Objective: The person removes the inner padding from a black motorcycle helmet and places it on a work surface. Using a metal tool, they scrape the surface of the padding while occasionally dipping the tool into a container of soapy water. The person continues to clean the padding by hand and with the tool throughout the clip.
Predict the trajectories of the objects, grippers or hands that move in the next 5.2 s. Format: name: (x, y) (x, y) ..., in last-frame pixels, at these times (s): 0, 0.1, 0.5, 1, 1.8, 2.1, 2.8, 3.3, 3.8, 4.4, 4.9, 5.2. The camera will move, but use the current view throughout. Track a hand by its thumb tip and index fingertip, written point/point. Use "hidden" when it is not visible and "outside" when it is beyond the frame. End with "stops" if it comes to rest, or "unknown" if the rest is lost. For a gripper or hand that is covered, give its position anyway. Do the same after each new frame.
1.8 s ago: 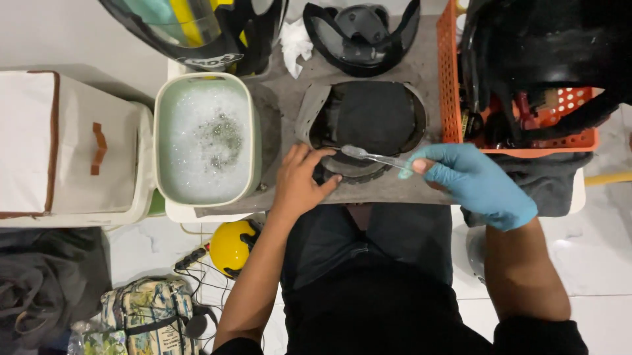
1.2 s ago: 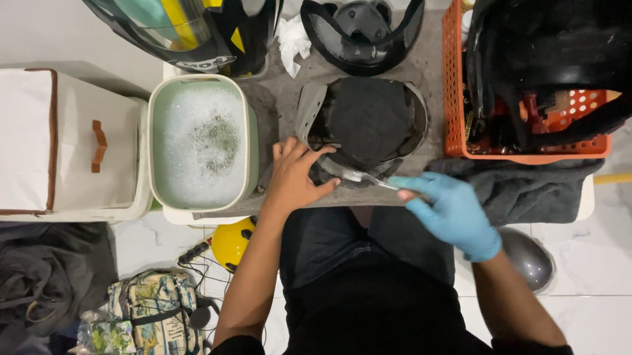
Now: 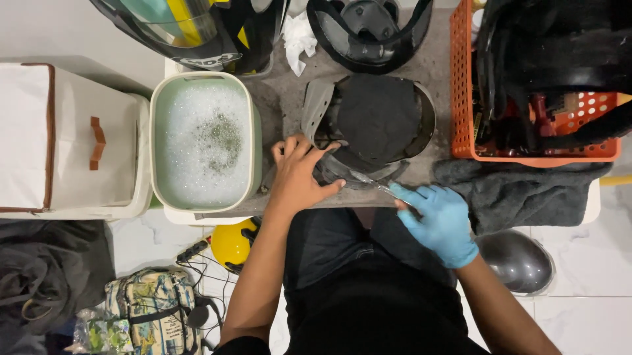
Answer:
clear toothbrush: (385, 189) (369, 183) (374, 186) (370, 184) (360, 177) (358, 179) (362, 187) (357, 176) (351, 174) (392, 187) (404, 182) (379, 189)
right hand: (397, 206)/(396, 195) (381, 195)/(374, 184) (388, 205)/(384, 192) (380, 200)/(378, 188) (372, 193)/(368, 180) (371, 192)/(364, 181) (376, 200)/(371, 190) (368, 188)/(361, 177) (364, 187)/(354, 174) (408, 202)/(402, 192) (422, 199)/(417, 188) (398, 208)/(392, 193)

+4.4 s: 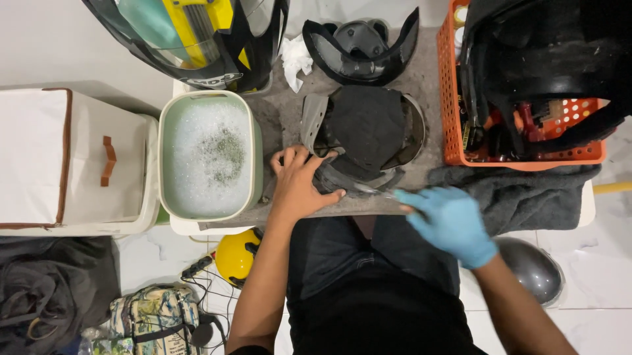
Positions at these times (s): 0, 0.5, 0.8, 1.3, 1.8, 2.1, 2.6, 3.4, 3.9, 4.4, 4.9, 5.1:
clear toothbrush: (389, 195) (401, 190) (375, 195) (321, 175) (268, 155) (235, 143) (379, 150) (381, 187) (396, 186) (397, 186) (418, 188) (419, 188)
black helmet liner with gray tabs: (363, 135) (363, 135) (364, 133) (376, 125) (376, 125) (379, 126) (363, 143) stops
left hand: (340, 192)/(334, 153) (341, 193)/(332, 152) (345, 190)/(333, 156) (354, 190)/(353, 177) (348, 190)/(349, 182) (345, 190)/(348, 183) (346, 190)/(358, 174) (362, 192)/(360, 168) stops
right hand: (406, 209)/(400, 200) (419, 206)/(413, 195) (394, 213)/(388, 199) (231, 141)/(238, 142) (237, 127)/(243, 129) (251, 146)/(262, 149) (407, 163)/(390, 157) (392, 194)/(393, 193) (411, 199)/(410, 193) (410, 194)/(411, 192) (428, 203)/(430, 195) (427, 205)/(428, 195)

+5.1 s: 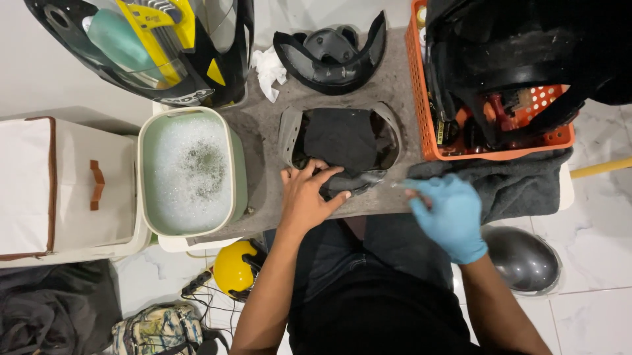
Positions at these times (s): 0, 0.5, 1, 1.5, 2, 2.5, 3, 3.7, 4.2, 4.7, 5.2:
clear toothbrush: (401, 185) (383, 200) (387, 199) (394, 188) (383, 191) (393, 195) (410, 194) (398, 202) (439, 206) (429, 203) (407, 198)
black helmet liner with gray tabs: (340, 145) (339, 144) (338, 144) (338, 144) (339, 145) (339, 145) (338, 142) (338, 140) (337, 137) (338, 133) (338, 131)
left hand: (347, 193)/(342, 169) (347, 194)/(341, 168) (347, 195)/(340, 167) (347, 195)/(341, 168) (347, 195)/(341, 169) (347, 196)/(340, 170) (351, 183)/(352, 173) (358, 180)/(354, 160) (363, 176)/(355, 149) (366, 167)/(356, 142) (368, 179)/(358, 147)
right hand: (410, 201)/(410, 191) (393, 212)/(394, 208) (398, 216)/(401, 208) (409, 201)/(407, 194) (397, 201)/(398, 195) (406, 209)/(405, 201) (420, 207)/(422, 194) (410, 241)/(404, 214) (435, 226)/(446, 208) (424, 223)/(417, 217) (403, 231)/(391, 208)

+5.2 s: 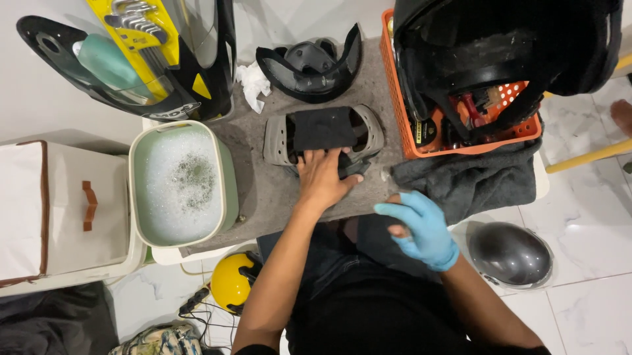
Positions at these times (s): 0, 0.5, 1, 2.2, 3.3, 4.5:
clear toothbrush: (392, 194) (352, 197) (365, 199) (351, 173) (341, 187) hidden
left hand: (356, 181)/(344, 151) (343, 181)/(341, 154) (346, 177)/(336, 149) (332, 191)/(338, 162) (327, 185)/(328, 148) (308, 197)/(306, 191)
right hand: (390, 226)/(378, 205) (330, 251)/(345, 221) (344, 248)/(359, 225) (323, 224)/(339, 207) (316, 252)/(330, 228) (176, 191)/(171, 188)

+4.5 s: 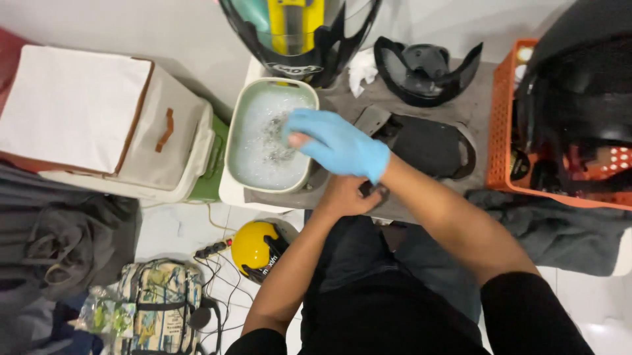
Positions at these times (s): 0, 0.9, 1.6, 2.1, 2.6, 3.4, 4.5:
clear toothbrush: hidden hidden (346, 166) (466, 209) (435, 204) (418, 206) (418, 199)
black helmet liner with gray tabs: (420, 145) (421, 148) (416, 148) (424, 135) (412, 139) stops
left hand: (380, 190)/(379, 184) (385, 189)/(366, 196) (388, 188)/(375, 186) (411, 169)/(427, 159) (401, 180)/(414, 166) stops
right hand: (289, 138)/(281, 135) (287, 112)/(276, 122) (363, 231)/(340, 202) (491, 274)/(459, 246) (410, 251)/(423, 234) (386, 259)/(398, 242) (382, 248)/(398, 233)

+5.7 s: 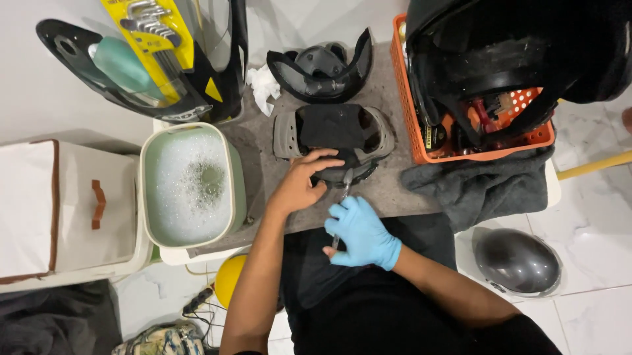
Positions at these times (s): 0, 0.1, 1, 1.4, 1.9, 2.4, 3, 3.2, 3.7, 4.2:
clear toothbrush: (344, 196) (331, 208) (345, 195) (359, 186) (348, 191) (333, 196) (336, 198) (324, 206) (321, 196) (328, 194)
left hand: (321, 183)/(344, 165) (321, 183)/(343, 164) (320, 185)/(344, 163) (322, 187)/(344, 162) (318, 187)/(342, 162) (312, 179)/(336, 154) (310, 179)/(336, 155) (308, 179)/(335, 156) (305, 173)/(327, 152) (308, 172)/(328, 151)
right hand: (326, 253)/(338, 233) (321, 271)/(327, 249) (327, 254)/(336, 235) (339, 245)/(347, 220) (324, 248)/(339, 231) (315, 256)/(327, 236) (318, 255)/(329, 235) (314, 266)/(321, 245) (306, 248)/(320, 231) (313, 257)/(320, 233)

